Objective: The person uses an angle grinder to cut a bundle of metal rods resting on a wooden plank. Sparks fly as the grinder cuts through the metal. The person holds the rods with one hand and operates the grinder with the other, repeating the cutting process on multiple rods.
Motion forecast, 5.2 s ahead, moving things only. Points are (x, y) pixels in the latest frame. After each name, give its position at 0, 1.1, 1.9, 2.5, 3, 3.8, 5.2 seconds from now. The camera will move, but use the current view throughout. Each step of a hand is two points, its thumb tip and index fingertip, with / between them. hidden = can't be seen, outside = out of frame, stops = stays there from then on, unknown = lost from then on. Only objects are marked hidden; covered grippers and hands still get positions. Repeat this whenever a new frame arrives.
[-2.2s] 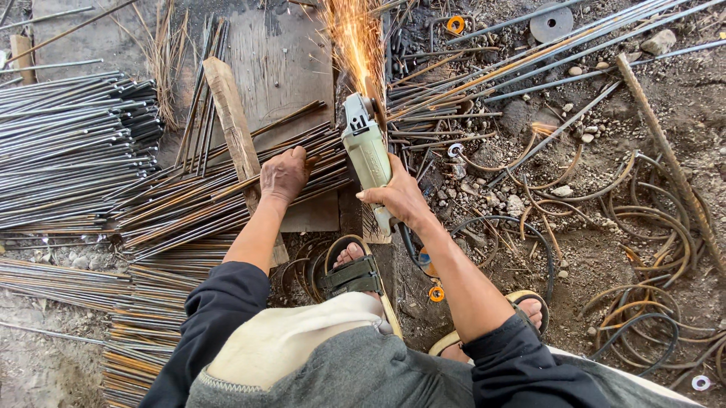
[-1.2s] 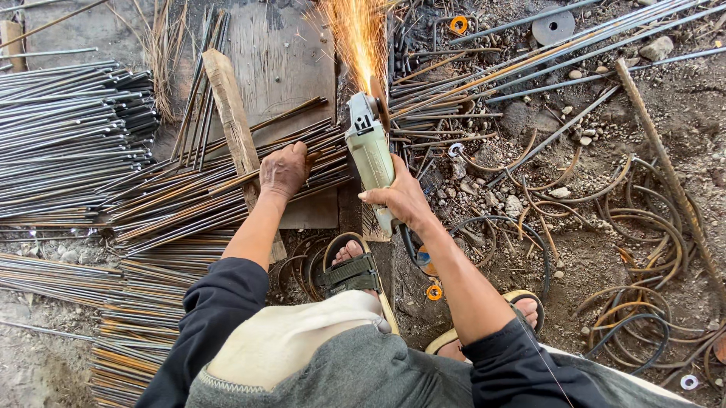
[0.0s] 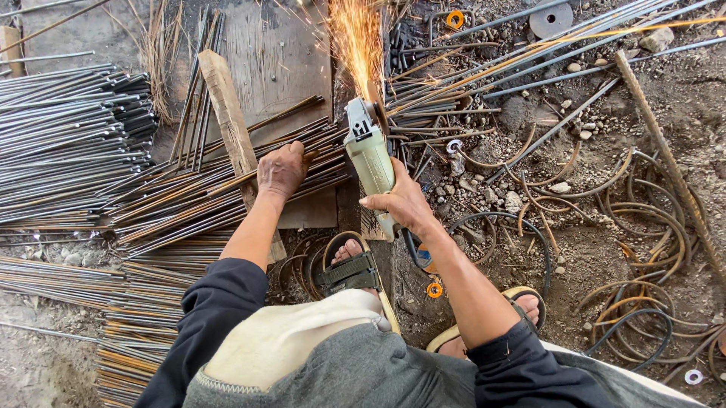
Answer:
angle grinder: (371, 161) (365, 152) (365, 153) (366, 153) (368, 158) (375, 170) (405, 133)
bundle of long metal rods: (472, 82) (470, 83) (470, 83) (472, 83) (470, 83) (520, 39) (520, 39)
bunch of short metal rods: hidden hidden hidden hidden hidden (295, 151) (190, 89)
left hand: (310, 155)/(296, 157) (308, 154)/(295, 157) (313, 153)/(296, 159) (313, 153)/(296, 159) (313, 152)/(297, 158) (310, 154)/(299, 154) (204, 107)/(206, 115)
right hand: (359, 203)/(385, 158) (350, 193)/(378, 150) (351, 193)/(378, 152) (352, 195)/(379, 152) (353, 199)/(380, 156) (357, 219)/(382, 178) (385, 168)/(408, 144)

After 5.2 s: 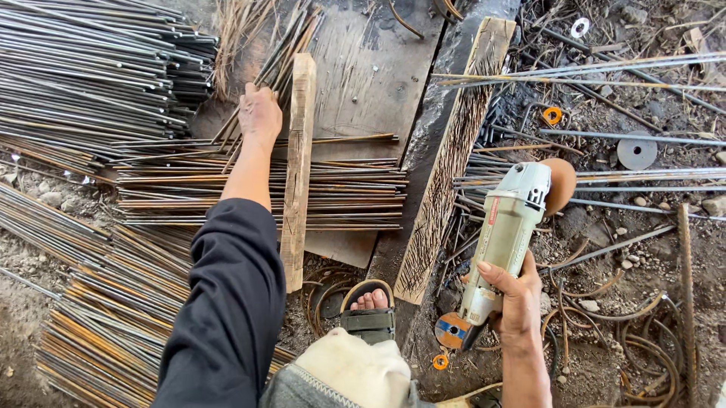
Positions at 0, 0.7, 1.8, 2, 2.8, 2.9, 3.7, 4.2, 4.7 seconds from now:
angle grinder: (507, 236) (623, 272) (707, 318) (714, 323) (683, 277) (659, 267) (463, 235) (441, 244) (444, 243)
bundle of long metal rods: (613, 177) (613, 177) (667, 175) (676, 181) (568, 209) (548, 210) (560, 212) (568, 215) (570, 214)
bunch of short metal rods: (267, 77) (278, 108) stops
short rusty metal rod: (252, 100) (531, 137) (547, 170) (550, 173) (376, 193) (363, 198) hidden hidden hidden
left hand: (271, 97)/(268, 105) (517, 136)/(509, 139) (562, 177)/(539, 175) (541, 170)/(556, 171) (383, 203)/(366, 201) (369, 207)/(352, 206) (366, 207)/(339, 204) stops
right hand: (480, 267)/(497, 240) (583, 302)/(596, 273) (652, 349)/(659, 317) (661, 348)/(673, 323) (634, 298)/(654, 278) (612, 293)/(632, 271) (438, 282)/(475, 239) (419, 287)/(454, 244) (421, 285)/(455, 243)

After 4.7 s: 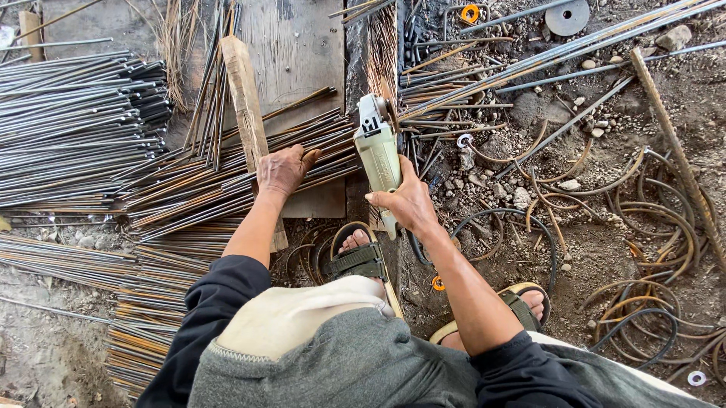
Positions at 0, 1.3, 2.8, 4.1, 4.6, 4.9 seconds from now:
bundle of long metal rods: (482, 87) (505, 87) (495, 89) stops

